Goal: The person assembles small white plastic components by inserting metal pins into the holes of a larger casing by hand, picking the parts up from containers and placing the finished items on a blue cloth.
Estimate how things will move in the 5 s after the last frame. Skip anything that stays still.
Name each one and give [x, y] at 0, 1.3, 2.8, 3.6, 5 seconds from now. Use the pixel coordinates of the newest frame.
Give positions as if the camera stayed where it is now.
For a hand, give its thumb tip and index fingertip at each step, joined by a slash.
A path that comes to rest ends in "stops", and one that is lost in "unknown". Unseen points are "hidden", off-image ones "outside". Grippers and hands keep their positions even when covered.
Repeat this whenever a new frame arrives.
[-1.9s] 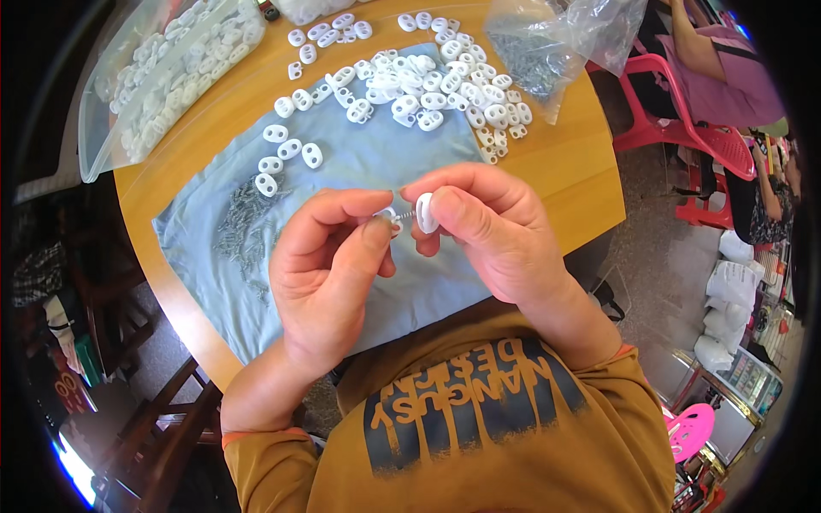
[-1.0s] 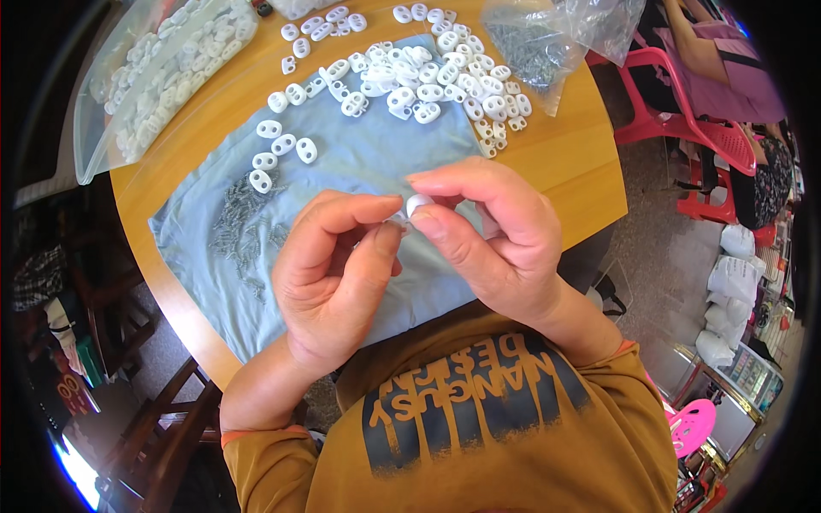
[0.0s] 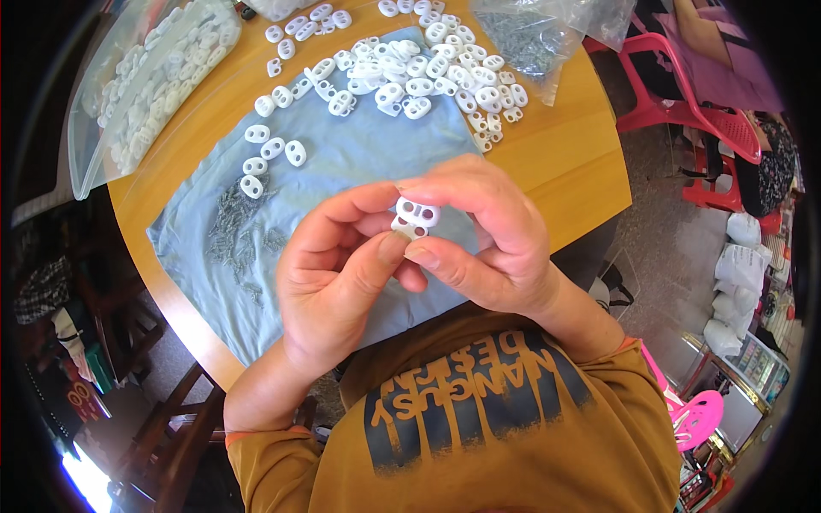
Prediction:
white oval two-hole casing: [417, 212] [426, 225] [438, 234] [442, 247] [416, 216]
small white plastic insert: [409, 230] [421, 243] [435, 251] [440, 262] hidden
left hand: [391, 236]/[389, 181] [404, 248]/[404, 188] [419, 272]/[426, 202] [426, 281]/[422, 224] [389, 210]/[402, 190]
right hand: [417, 246]/[410, 189] [425, 258]/[416, 206] [433, 269]/[423, 215] [446, 273]/[429, 229] [413, 231]/[408, 192]

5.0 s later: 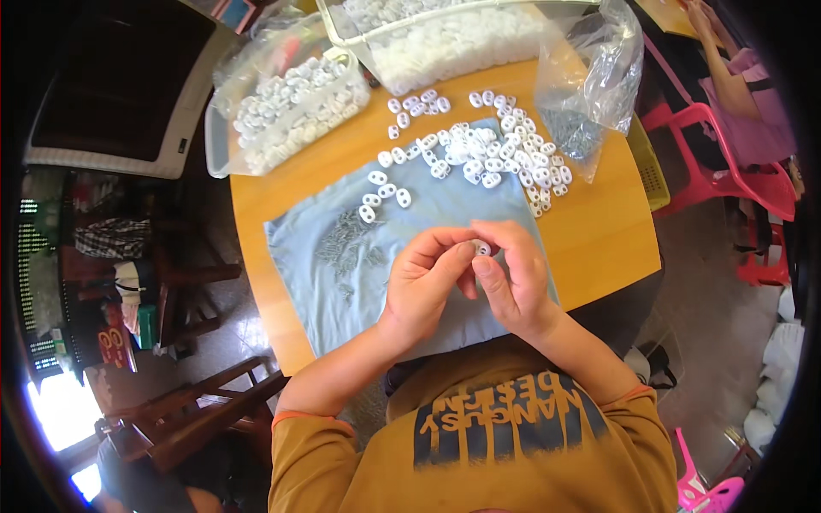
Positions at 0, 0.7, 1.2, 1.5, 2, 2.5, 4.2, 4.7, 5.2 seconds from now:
left hand: [462, 243]/[473, 231] [347, 166]/[352, 148] [446, 211]/[456, 198] [455, 181]/[459, 161] [452, 205]/[463, 186] [413, 160]/[415, 148] [518, 375]/[522, 373] [514, 383]/[521, 374] [513, 383]/[518, 373]
right hand: [476, 258]/[476, 230] [476, 243]/[474, 229] [482, 235]/[480, 225] [479, 230]/[476, 224] [480, 240]/[480, 237] [480, 246]/[478, 242] [407, 276]/[402, 269] [404, 261]/[401, 256] [389, 270]/[382, 253]

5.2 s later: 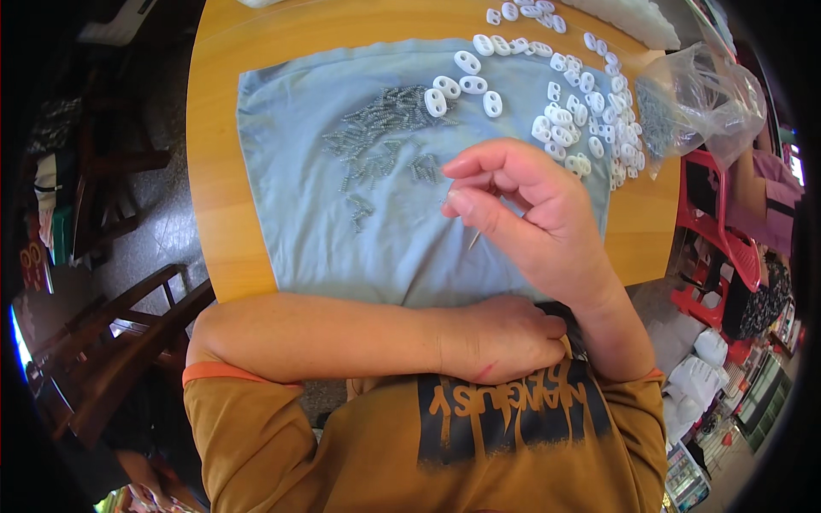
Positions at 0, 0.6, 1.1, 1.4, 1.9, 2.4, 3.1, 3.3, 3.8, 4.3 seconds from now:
small white plastic insert: hidden [591, 298] [563, 200] [563, 204] [562, 210] [559, 205] [561, 212] [562, 213] [561, 211] hidden
left hand: [537, 362]/[539, 350] [554, 291]/[591, 279] [548, 199]/[563, 177] [546, 203]/[566, 182] [543, 204]/[568, 190] [540, 200]/[562, 188] [547, 208]/[564, 196] [546, 209]/[563, 196] [549, 207]/[561, 197] [557, 225]/[580, 207]
right hand: [462, 200]/[456, 171] [560, 204]/[566, 173] [576, 221]/[595, 186] [574, 222]/[597, 190] [573, 219]/[597, 191] [569, 220]/[596, 193] [573, 223]/[599, 215] [573, 226]/[600, 222] [570, 219]/[594, 217] [583, 223]/[610, 223]

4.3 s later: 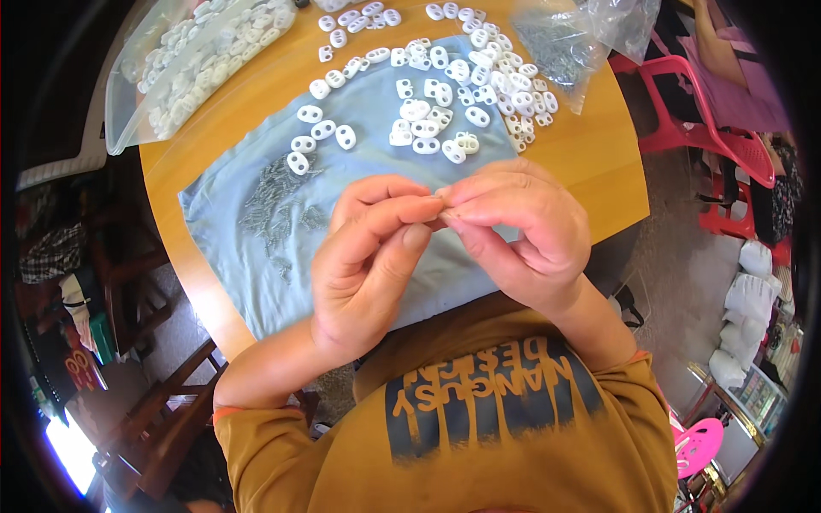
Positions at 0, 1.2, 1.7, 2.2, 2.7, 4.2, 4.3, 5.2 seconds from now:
white oval two-hole casing: [453, 151] [453, 151] [453, 151] [453, 151] [453, 151] [438, 206] [435, 206] [421, 229]
small white plastic insert: hidden hidden [426, 217] [434, 229] [423, 218] [398, 217] [397, 218] [393, 220]
small metal spring: hidden [432, 220] [436, 221] [437, 221] [439, 221] [415, 214] [414, 215] [408, 219]
left hand: [418, 229]/[433, 202] [421, 232]/[421, 213] [415, 228]/[417, 203] [419, 239]/[426, 216] [415, 228]/[416, 203] [385, 219]/[383, 199] [385, 219]/[382, 200] [380, 228]/[375, 205]
right hand: [458, 212]/[468, 206] [449, 226]/[460, 223] [451, 222]/[467, 221] [459, 233]/[471, 229] [454, 233]/[463, 212] [450, 215]/[440, 206] [447, 217]/[439, 205] [445, 240]/[444, 217]

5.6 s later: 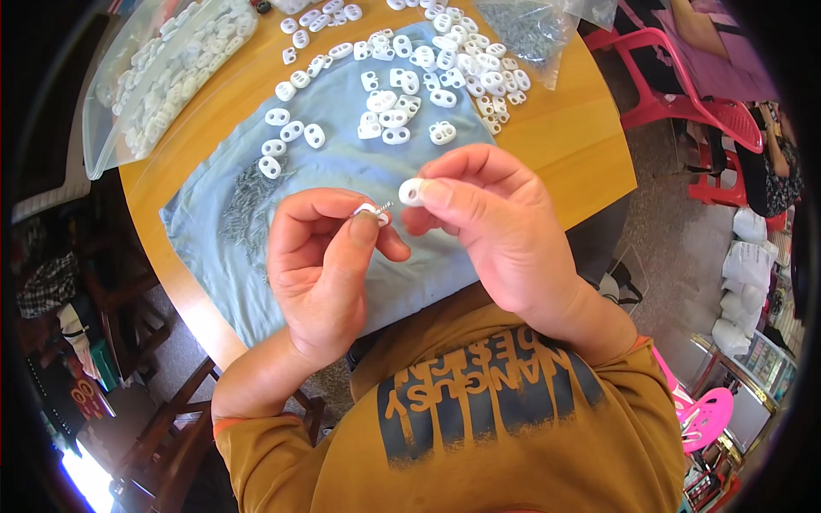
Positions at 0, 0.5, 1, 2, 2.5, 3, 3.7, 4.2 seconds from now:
white oval two-hole casing: [416, 192] [396, 187] [397, 183] [393, 197] [402, 204] [404, 204] [411, 220] [416, 217]
small white plastic insert: [372, 214] [383, 213] [382, 213] [390, 216] [401, 223] [402, 223] [411, 239] [417, 236]
left hand: [362, 219]/[355, 205] [373, 217]/[366, 203] [369, 214]/[360, 204] [373, 220]/[370, 198] [382, 231]/[367, 166] [384, 231]/[372, 168] [396, 252]/[395, 182] [398, 252]/[397, 181]
right hand: [437, 187]/[427, 175] [424, 178]/[417, 170] [424, 183]/[420, 172] [411, 202]/[408, 180] [413, 233]/[410, 190] [415, 236]/[411, 195] [422, 250]/[410, 205] [432, 255]/[411, 195]

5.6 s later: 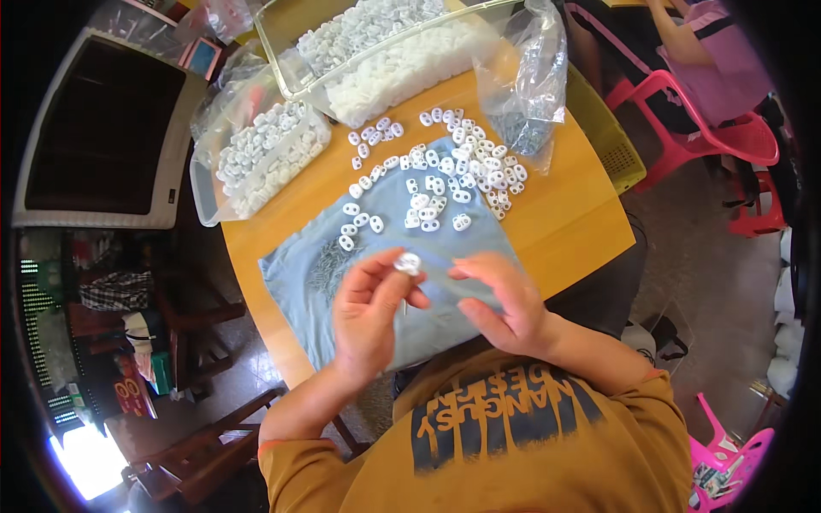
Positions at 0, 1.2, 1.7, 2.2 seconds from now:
left hand: [400, 272]/[398, 246] outside unknown
right hand: [465, 297]/[461, 267] [537, 315]/[540, 309] stops

